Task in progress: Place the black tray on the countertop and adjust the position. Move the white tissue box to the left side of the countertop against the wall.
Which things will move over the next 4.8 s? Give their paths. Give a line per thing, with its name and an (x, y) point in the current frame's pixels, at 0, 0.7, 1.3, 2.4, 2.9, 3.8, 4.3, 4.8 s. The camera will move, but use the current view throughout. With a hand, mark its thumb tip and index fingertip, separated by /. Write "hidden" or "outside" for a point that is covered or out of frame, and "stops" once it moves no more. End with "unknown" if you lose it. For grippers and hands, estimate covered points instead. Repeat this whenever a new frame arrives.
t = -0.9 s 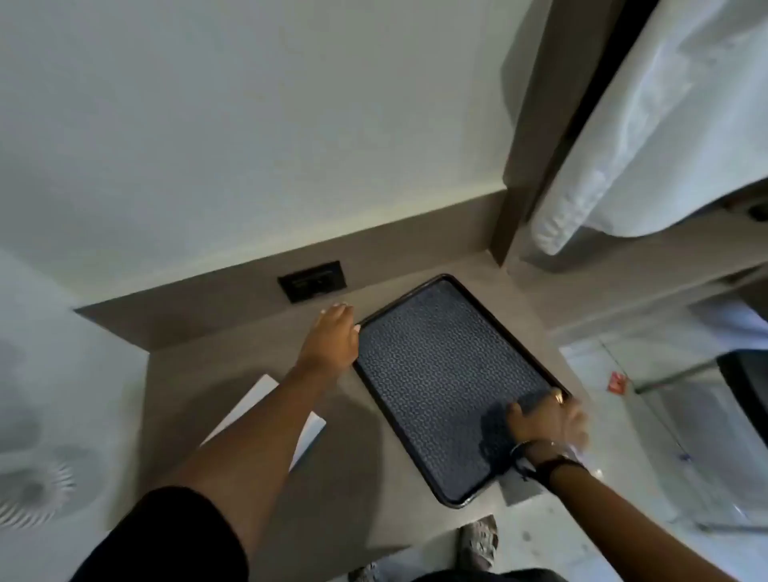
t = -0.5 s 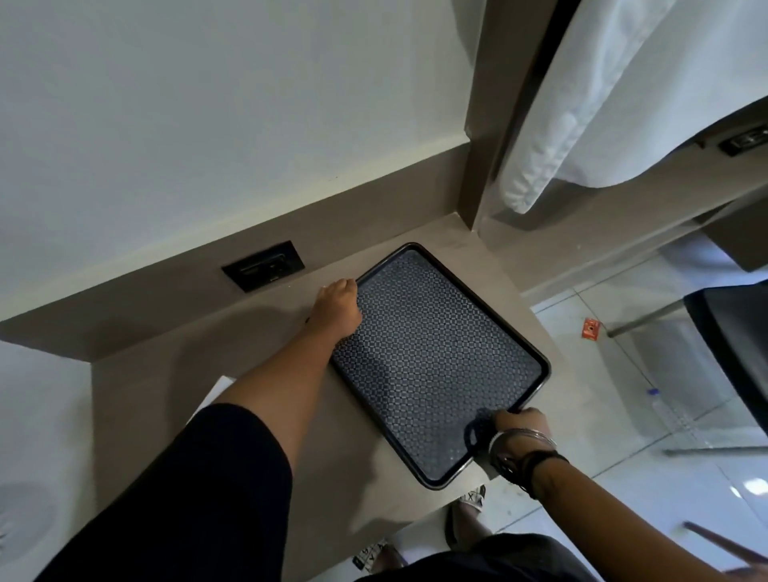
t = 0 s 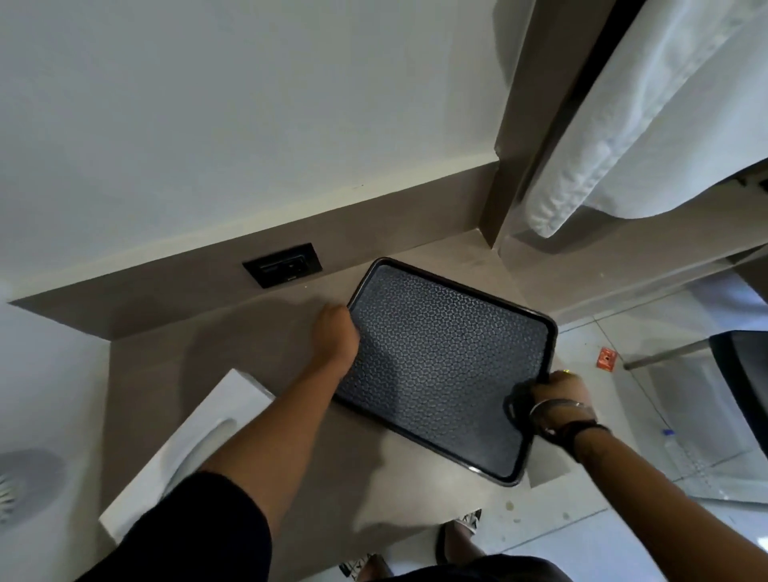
black rectangular tray: (444, 366) (430, 375) (429, 371) (405, 315) stops
white tissue box: (192, 454) (192, 454) (192, 454) (192, 454) (192, 454) (148, 513) (80, 438) (70, 435)
left hand: (344, 325)/(348, 329) (337, 411)/(334, 419) (442, 502)/(407, 450) (409, 410)/(379, 372) (381, 407)/(341, 367) (247, 492)/(195, 405) (190, 397)/(96, 376) (188, 383)/(115, 376)
right hand: (520, 387)/(532, 396) (509, 336)/(506, 329) (470, 476)/(478, 425) (433, 399)/(442, 355) (419, 429)/(427, 375) (370, 481)/(399, 428) (371, 475)/(397, 425) (370, 471)/(396, 424)

